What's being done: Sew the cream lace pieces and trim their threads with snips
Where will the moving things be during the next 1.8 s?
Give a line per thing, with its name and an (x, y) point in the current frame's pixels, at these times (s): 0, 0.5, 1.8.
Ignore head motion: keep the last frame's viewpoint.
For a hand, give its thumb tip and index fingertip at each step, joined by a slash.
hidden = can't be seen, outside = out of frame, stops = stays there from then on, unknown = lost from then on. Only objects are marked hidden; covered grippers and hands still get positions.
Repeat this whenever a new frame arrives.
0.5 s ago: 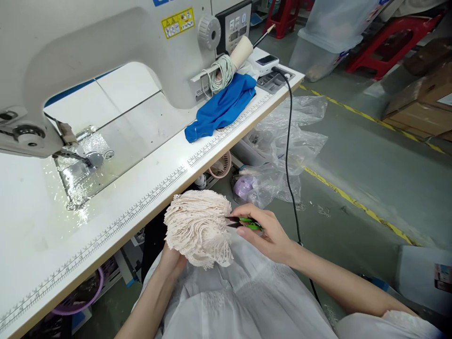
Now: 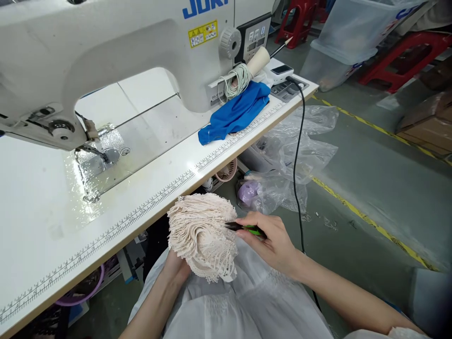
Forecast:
left hand: (186, 225)/(184, 214) (187, 226)/(187, 214) (190, 226)/(194, 216)

